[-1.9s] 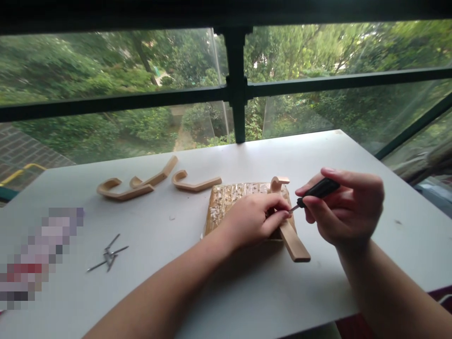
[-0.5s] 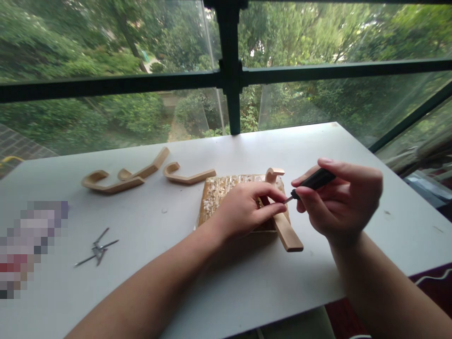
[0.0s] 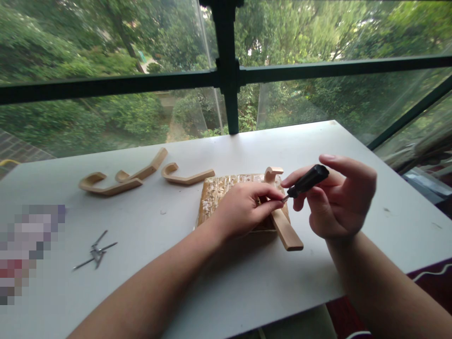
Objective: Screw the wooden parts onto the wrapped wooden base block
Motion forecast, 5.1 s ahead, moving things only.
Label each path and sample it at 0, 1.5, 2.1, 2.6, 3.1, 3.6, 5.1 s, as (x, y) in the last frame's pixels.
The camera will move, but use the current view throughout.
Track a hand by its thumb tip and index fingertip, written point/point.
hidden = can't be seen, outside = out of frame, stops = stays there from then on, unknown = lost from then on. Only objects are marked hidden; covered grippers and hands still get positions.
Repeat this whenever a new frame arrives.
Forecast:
right hand: (313, 209)/(328, 161) (302, 203)/(321, 165) (293, 198)/(326, 168) (297, 209)/(320, 173) (292, 201)/(327, 169) (287, 200)/(327, 168) (308, 203)/(316, 170)

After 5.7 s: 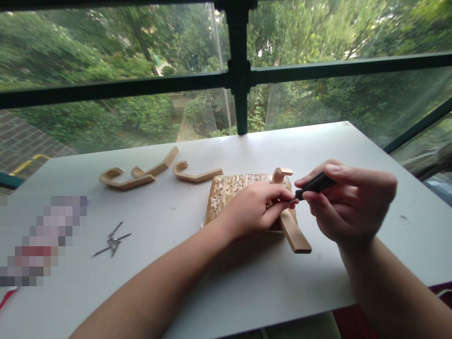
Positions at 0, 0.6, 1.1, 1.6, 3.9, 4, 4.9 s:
black-handled screwdriver: (314, 186) (316, 185) (315, 183) (321, 185) hidden (310, 190) (320, 193)

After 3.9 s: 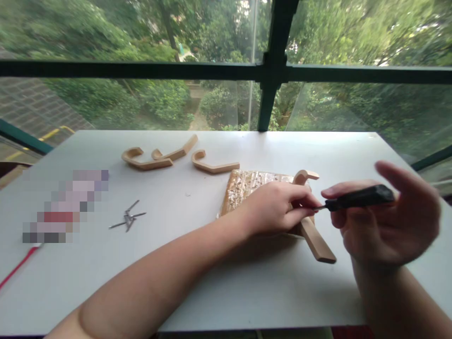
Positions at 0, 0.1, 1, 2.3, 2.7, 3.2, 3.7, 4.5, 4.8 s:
black-handled screwdriver: hidden (353, 196) (366, 201) hidden hidden hidden hidden hidden hidden
left hand: (315, 213)/(321, 212) (315, 212)/(321, 213) (318, 213)/(322, 210) outside/(350, 336) outside outside outside outside outside

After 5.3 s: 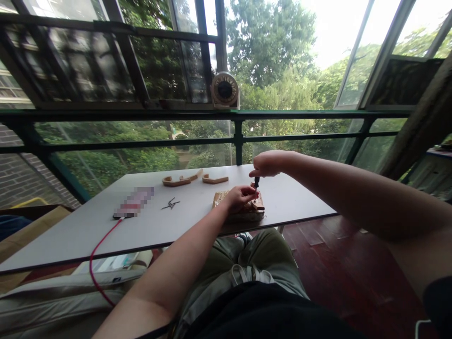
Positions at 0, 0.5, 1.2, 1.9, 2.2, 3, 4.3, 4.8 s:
right hand: (251, 178)/(266, 177) (262, 176)/(264, 178) (254, 179)/(262, 175) (258, 179)/(252, 175) (261, 176)/(256, 177) (246, 179)/(259, 174) (247, 178)/(262, 179) (252, 180)/(252, 175)

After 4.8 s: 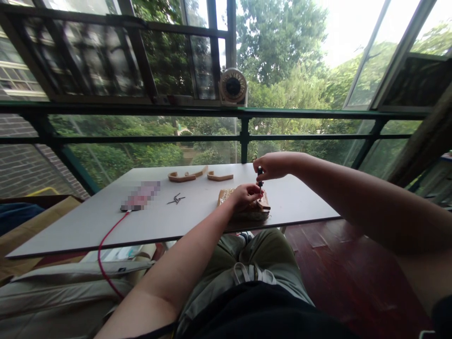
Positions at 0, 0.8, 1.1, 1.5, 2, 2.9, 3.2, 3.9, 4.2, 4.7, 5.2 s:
right hand: (259, 179)/(259, 174) (263, 176)/(277, 179) (259, 178)/(274, 178) (258, 176)/(275, 177) (264, 177)/(263, 178) (252, 173)/(266, 170) (257, 180)/(258, 173) (254, 180)/(269, 180) (253, 176)/(267, 178) (254, 181)/(260, 176) (265, 179)/(260, 179)

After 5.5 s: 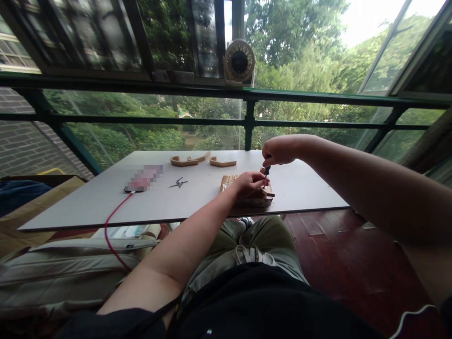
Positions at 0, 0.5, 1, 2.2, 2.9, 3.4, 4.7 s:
right hand: (265, 168)/(274, 167) (259, 164)/(274, 166) (254, 164)/(270, 164) (266, 177)/(280, 173) (267, 176)/(270, 173) (267, 177)/(268, 175) (266, 167)/(265, 162)

